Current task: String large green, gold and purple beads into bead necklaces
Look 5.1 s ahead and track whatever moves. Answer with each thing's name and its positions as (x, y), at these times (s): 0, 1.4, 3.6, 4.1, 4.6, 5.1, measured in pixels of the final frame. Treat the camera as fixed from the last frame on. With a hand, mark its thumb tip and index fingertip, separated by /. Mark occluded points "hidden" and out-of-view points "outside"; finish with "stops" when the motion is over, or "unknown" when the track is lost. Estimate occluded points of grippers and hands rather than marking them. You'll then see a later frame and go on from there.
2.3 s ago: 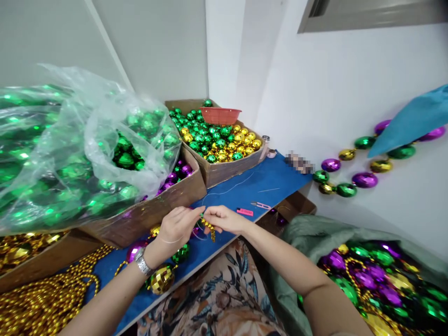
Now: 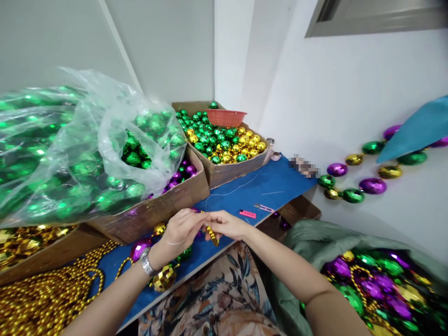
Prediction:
green, gold and purple bead necklace: (175, 252) (176, 249) (151, 216) (176, 243) (182, 246) (182, 246)
left hand: (202, 224)/(211, 216) (186, 215)/(188, 223) unknown
right hand: (204, 227)/(201, 231) (229, 196)/(231, 201) (142, 123)/(184, 134) (185, 188)/(200, 193) (194, 202)/(206, 200) (201, 210)/(201, 195)

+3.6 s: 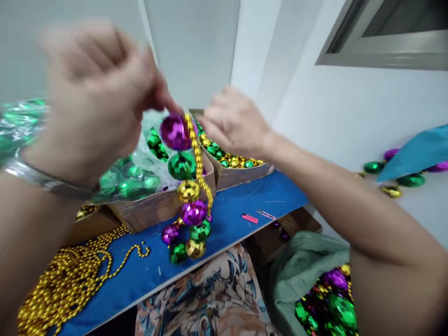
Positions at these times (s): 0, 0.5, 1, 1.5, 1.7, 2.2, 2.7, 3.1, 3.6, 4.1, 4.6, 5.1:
green, gold and purple bead necklace: (189, 191) (196, 223) (196, 229) (197, 229) (197, 231) (197, 231) (196, 230) (198, 237) stops
left hand: (163, 66)/(161, 94) (188, 165)/(189, 175) (204, 186)/(203, 193) (196, 179)/(193, 189) (199, 182)/(196, 191) (210, 196)/(204, 205) (199, 191)/(196, 199) (209, 212)/(208, 219) (201, 214)/(201, 219) (197, 213)/(198, 214) (194, 217)/(195, 215) (191, 220)/(193, 224)
right hand: (196, 125)/(214, 136) (205, 180)/(215, 188) (208, 195)/(218, 195) (214, 203)/(213, 190) (210, 206)/(208, 207) (212, 199)/(211, 199) (215, 216)/(209, 206) (213, 216)/(208, 211) (217, 200)/(215, 204) (207, 203)/(208, 207) (200, 207)/(201, 213) (198, 217)/(198, 219)

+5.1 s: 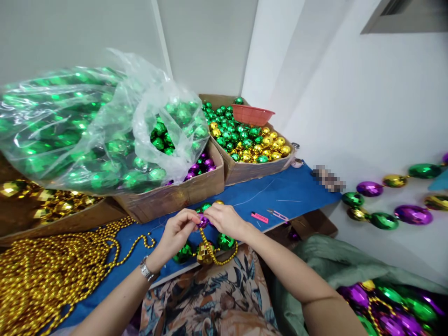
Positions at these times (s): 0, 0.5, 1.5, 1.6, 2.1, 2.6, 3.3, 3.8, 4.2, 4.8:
left hand: (197, 220)/(200, 225) (197, 223)/(196, 228) (185, 222)/(181, 234) (184, 222)/(180, 234) (183, 208)/(198, 209) (196, 213)/(199, 216) (200, 217)/(202, 224) (195, 216)/(195, 218) (188, 214)/(186, 223) (188, 223)/(185, 234)
right hand: (205, 217)/(205, 218) (206, 216)/(207, 219) (224, 200)/(228, 208) (222, 202)/(225, 210) (217, 208)/(215, 212) (204, 207)/(198, 206) (199, 219)/(194, 222) (208, 216)/(209, 219) (226, 201)/(226, 206) (216, 203)/(220, 208)

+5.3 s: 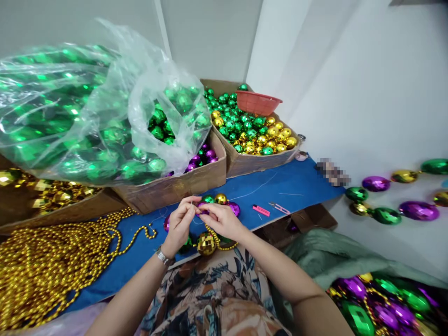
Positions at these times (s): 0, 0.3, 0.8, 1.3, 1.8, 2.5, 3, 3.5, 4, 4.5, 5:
green, gold and purple bead necklace: (204, 226) (205, 225) (212, 217) (213, 218) (208, 216) stops
small pink thread snips: (279, 207) (279, 207) (279, 207) (271, 203) (263, 200) (228, 208) (243, 197) (274, 200) stops
pink lighter: (261, 210) (261, 210) (261, 210) (261, 210) (261, 210) (261, 210) (260, 209) (258, 209) (249, 202) (224, 204) (223, 203)
left hand: (193, 210)/(198, 216) (201, 208)/(200, 207) (216, 220)/(223, 199) (214, 210)/(220, 203) (217, 209)/(222, 196) (217, 213)/(226, 199) (216, 212)/(221, 197) (216, 207)/(214, 190) (218, 208)/(217, 191) (218, 212)/(222, 192) (218, 212)/(222, 193)
right hand: (201, 217)/(198, 214) (206, 210)/(207, 215) (230, 168)/(227, 176) (268, 200)/(266, 198) (268, 202)/(263, 202) (227, 210)/(224, 212) (243, 198)/(241, 197) (261, 206)/(261, 200) (248, 205)/(243, 202) (221, 201)/(226, 209) (222, 201)/(225, 207)

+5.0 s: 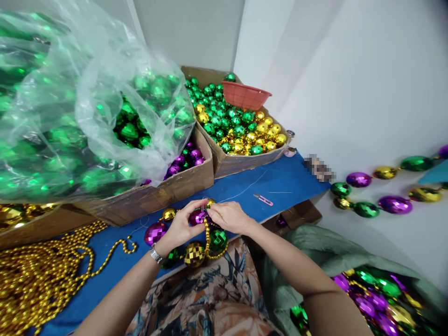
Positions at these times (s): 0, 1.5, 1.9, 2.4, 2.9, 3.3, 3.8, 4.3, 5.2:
green, gold and purple bead necklace: (191, 233) (173, 252) (162, 322) outside hidden hidden outside (443, 282) (373, 280)
pink lighter: (210, 211) (246, 214) stops
left hand: (204, 223)/(208, 202) (163, 176)/(123, 119) (145, 208)/(107, 140) (116, 178)/(82, 152) (226, 221)/(213, 190) (269, 305)/(274, 268) (277, 264)/(270, 244) (255, 259)/(248, 247) (226, 271)/(222, 252)
right hand: (208, 211)/(212, 215) (248, 191)/(236, 195) unknown

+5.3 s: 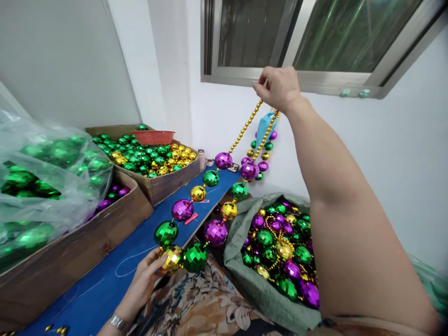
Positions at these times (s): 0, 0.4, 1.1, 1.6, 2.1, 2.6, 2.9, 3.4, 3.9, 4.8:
green, gold and purple bead necklace: (217, 193) (232, 196) (294, 205) (288, 242) hidden hidden hidden hidden hidden hidden
long thin white string: (130, 263) (130, 263) (130, 263) (176, 238) (165, 246) (167, 243) (167, 243) (159, 249) (148, 264) (140, 270)
left hand: (166, 256)/(165, 249) (176, 250)/(174, 243) (245, 244)/(242, 236) (196, 213)/(200, 215) (168, 208)/(177, 212) (181, 242)/(185, 252) (144, 253)/(147, 261) (102, 251)/(102, 252) (119, 270)/(121, 266) (108, 278)/(114, 280)
right hand: (256, 83)/(259, 89) (274, 98)/(278, 96) (349, 108)/(364, 109) (280, 207)/(283, 205) (177, 222)/(173, 222) (181, 210)/(182, 215) (209, 198)/(212, 202) (207, 196)/(208, 193) (200, 193)/(201, 191) (138, 248)/(141, 246)

